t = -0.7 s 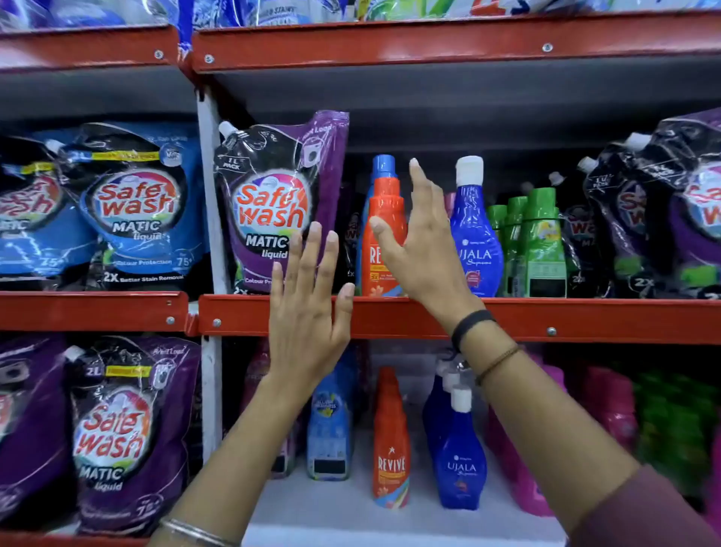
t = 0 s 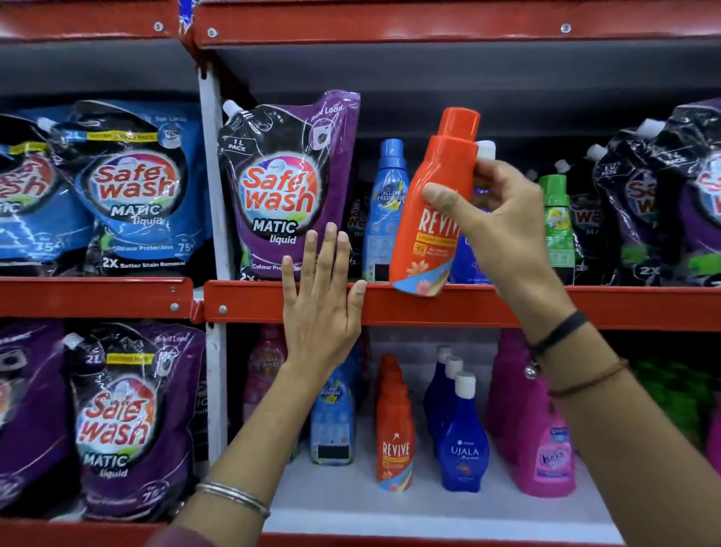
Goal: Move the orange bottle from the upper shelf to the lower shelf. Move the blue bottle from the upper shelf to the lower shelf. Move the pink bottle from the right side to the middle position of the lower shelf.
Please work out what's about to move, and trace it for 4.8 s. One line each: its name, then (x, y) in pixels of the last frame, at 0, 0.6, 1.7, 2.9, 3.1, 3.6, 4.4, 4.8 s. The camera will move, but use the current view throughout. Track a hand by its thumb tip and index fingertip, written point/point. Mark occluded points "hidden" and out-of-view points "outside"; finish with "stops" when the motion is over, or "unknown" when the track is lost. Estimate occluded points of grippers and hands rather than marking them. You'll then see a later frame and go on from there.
orange Revive bottle: (437, 205) (418, 423) (405, 468) stops
blue Ujala bottle with white cap: (473, 231) (473, 231) (473, 231) (552, 222) (555, 299) (494, 449) (488, 467) (488, 467)
pink Vanish bottle: (715, 440) (715, 440) (715, 440) (715, 440) (715, 440) (715, 440) (715, 440) outside
left hand: (358, 276)/(338, 232) (391, 288)/(362, 245) (406, 288)/(381, 240) (446, 290)/(421, 246) (445, 290)/(420, 246) (445, 290)/(422, 246) (466, 296)/(447, 248) (497, 286)/(473, 240)
right hand: (424, 185)/(451, 162) (409, 418)/(422, 372) (450, 395)/(462, 369) (541, 217)/(551, 197) (548, 298)/(553, 269) (490, 457)/(495, 425) (526, 458)/(531, 428) outside

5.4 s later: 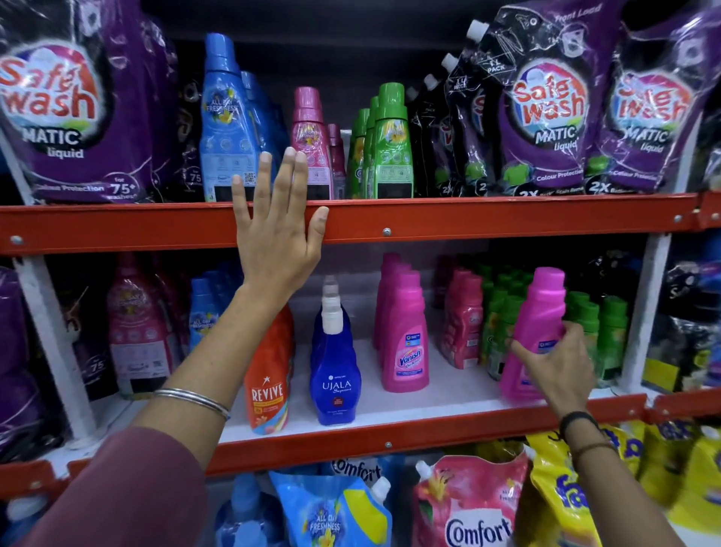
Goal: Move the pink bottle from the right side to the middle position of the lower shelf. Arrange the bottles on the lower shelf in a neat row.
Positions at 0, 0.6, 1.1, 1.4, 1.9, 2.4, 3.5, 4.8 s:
pink Vanish bottle: (536, 335) (416, 336) (410, 348) stops
left hand: (322, 204)/(297, 156) (321, 205)/(296, 158) (322, 204)/(298, 158) (361, 268)/(346, 223) (405, 365)/(396, 342) (405, 364)/(408, 341) (292, 373)/(315, 360) (207, 385)/(244, 362)
right hand: (509, 342)/(558, 328) (394, 344)/(445, 331) (385, 354)/(440, 344) (436, 337)/(440, 344) (463, 357)/(436, 348) (468, 356)/(438, 347) (381, 370)/(356, 367) (285, 375)/(279, 365)

